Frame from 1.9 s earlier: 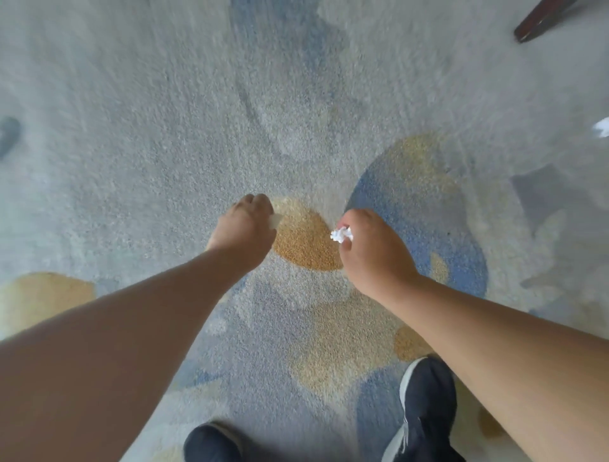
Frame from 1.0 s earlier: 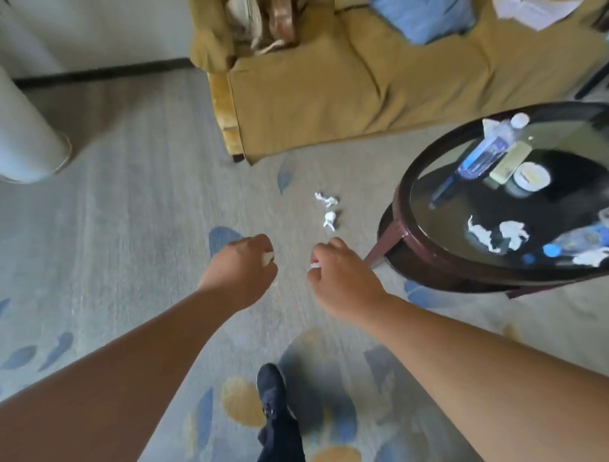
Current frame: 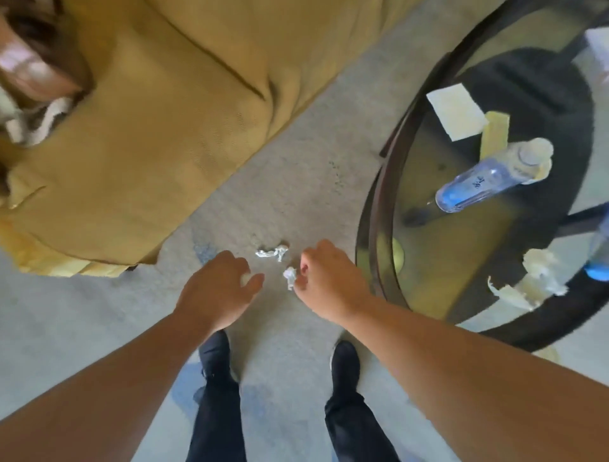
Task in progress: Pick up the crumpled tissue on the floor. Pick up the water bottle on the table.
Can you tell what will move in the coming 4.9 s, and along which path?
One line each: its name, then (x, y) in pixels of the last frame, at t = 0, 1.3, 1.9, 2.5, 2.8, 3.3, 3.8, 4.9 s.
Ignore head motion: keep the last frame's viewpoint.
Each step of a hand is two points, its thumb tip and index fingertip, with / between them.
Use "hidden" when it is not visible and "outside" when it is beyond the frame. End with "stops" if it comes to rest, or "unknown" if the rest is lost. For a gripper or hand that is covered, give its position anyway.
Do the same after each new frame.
crumpled white tissue: (246, 278) hidden (288, 236) (464, 306) (589, 316) outside (539, 303) (555, 286)
crumpled white tissue ball: (290, 276) (288, 275) (322, 269) (539, 373) hidden hidden hidden hidden
long crumpled white tissue: (512, 295) (512, 295) (512, 295) (512, 295) (512, 295) (520, 300) (528, 304) hidden
curled crumpled white tissue: (544, 270) (544, 270) (544, 270) (544, 270) (544, 270) (544, 270) (544, 270) (559, 288)
left hand: (261, 270)/(249, 279) (276, 256)/(273, 256) (287, 235)/(297, 234) (484, 306)/(458, 309) (605, 317)/(596, 330) outside (542, 306)/(549, 290) (554, 282)/(551, 274)
right hand: (300, 270)/(304, 263) (295, 274)/(292, 267) (330, 267)/(323, 260) (546, 350)/(541, 370) outside outside outside outside

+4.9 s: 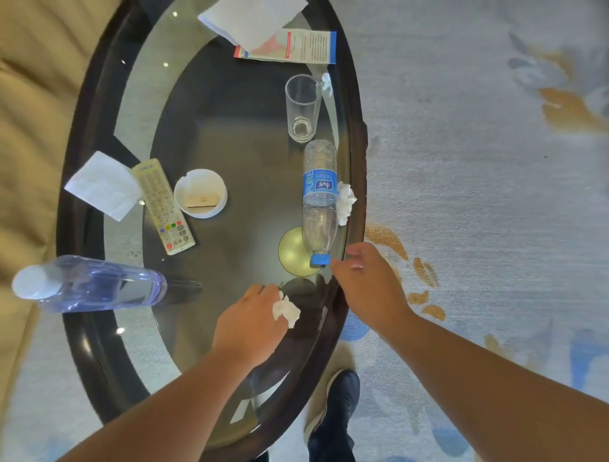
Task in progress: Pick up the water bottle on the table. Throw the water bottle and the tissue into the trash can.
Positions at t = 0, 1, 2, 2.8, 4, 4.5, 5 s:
clear water bottle with blue cap and label: (320, 197) (337, 180) hidden hidden hidden hidden hidden
crumpled white tissue: (285, 311) (250, 277) hidden hidden hidden hidden hidden
left hand: (281, 309)/(279, 299) (246, 278)/(230, 277) unknown
right hand: (333, 257)/(343, 247) (408, 146)/(421, 144) unknown

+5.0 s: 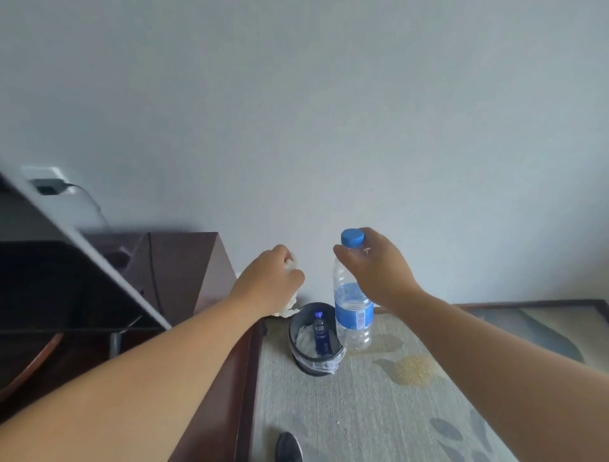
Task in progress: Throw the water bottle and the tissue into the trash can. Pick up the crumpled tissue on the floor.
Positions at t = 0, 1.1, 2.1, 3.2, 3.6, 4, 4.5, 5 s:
clear water bottle with blue cap and label: (353, 297) (333, 321) (350, 302) hidden hidden hidden hidden hidden
crumpled white tissue: (289, 286) (312, 322) (332, 305) hidden hidden hidden hidden hidden
left hand: (294, 269)/(290, 267) (317, 304)/(302, 305) (286, 253)/(267, 242) unknown
right hand: (338, 245)/(345, 243) (328, 303)/(332, 295) (299, 248)/(291, 231) unknown

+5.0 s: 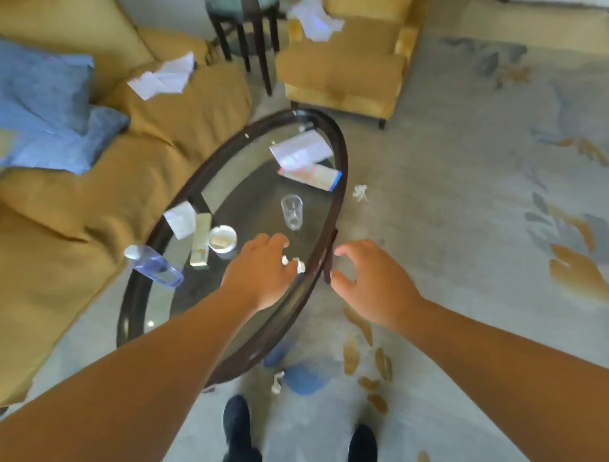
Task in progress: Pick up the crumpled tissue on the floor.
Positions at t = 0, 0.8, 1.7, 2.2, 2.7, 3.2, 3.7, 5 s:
crumpled white tissue wad: (296, 265) (301, 281) hidden hidden hidden hidden hidden hidden
small crumpled white tissue: (277, 383) (277, 383) (277, 383) (277, 383) (292, 379) hidden hidden hidden
left hand: (293, 258)/(285, 240) (295, 274)/(298, 275) (286, 380)/(289, 384) (275, 391)/(282, 375) (287, 388)/(289, 382) (351, 295)/(347, 301) (393, 136)/(401, 135) (393, 85)/(394, 84)
right hand: (332, 268)/(335, 247) (308, 281)/(313, 272) (309, 377)/(312, 362) (303, 390)/(305, 378) (310, 380)/(312, 369) (394, 299)/(392, 286) (438, 121)/(436, 113) (414, 64)/(411, 65)

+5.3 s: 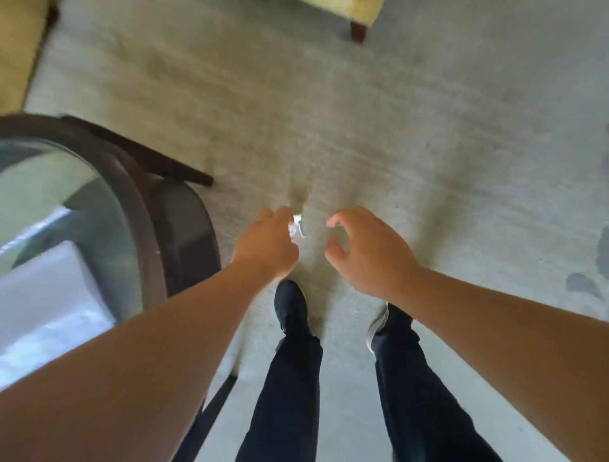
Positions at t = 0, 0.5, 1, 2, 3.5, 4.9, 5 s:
crumpled white tissue with thin tail: (296, 225) (296, 225) (331, 209) hidden hidden hidden hidden
left hand: (282, 242)/(290, 220) (292, 238)/(301, 217) (320, 194)/(328, 191) unknown
right hand: (326, 236)/(325, 217) (324, 236)/(322, 227) (350, 196)/(348, 183) unknown

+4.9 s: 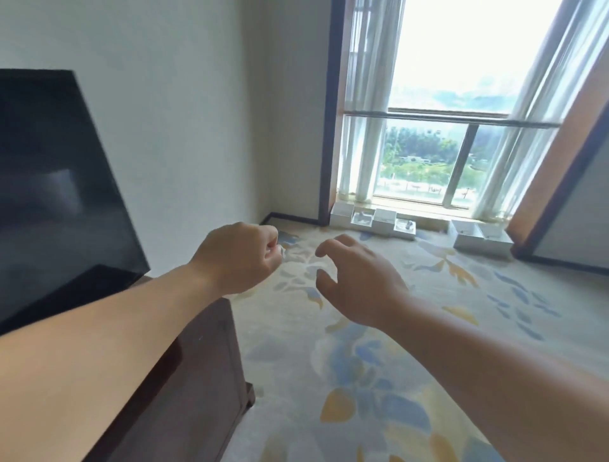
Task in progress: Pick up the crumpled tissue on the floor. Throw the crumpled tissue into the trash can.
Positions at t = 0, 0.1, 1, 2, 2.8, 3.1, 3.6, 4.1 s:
crumpled white tissue with thin tail: (281, 251) (296, 244) hidden (191, 298) (193, 310) (193, 310) (193, 310) hidden
left hand: (279, 242)/(262, 254) (304, 228)/(292, 237) (233, 175)/(229, 173) (194, 225)/(187, 229) (173, 218)/(166, 224) (170, 189)/(165, 195) (204, 142)/(197, 146) (290, 143)/(286, 147)
right hand: (315, 266)/(314, 246) (333, 240)/(331, 226) (257, 165)/(252, 163) (203, 194)/(197, 196) (181, 190)/(176, 192) (180, 174)/(172, 176) (210, 143)/(199, 140) (285, 138)/(274, 132)

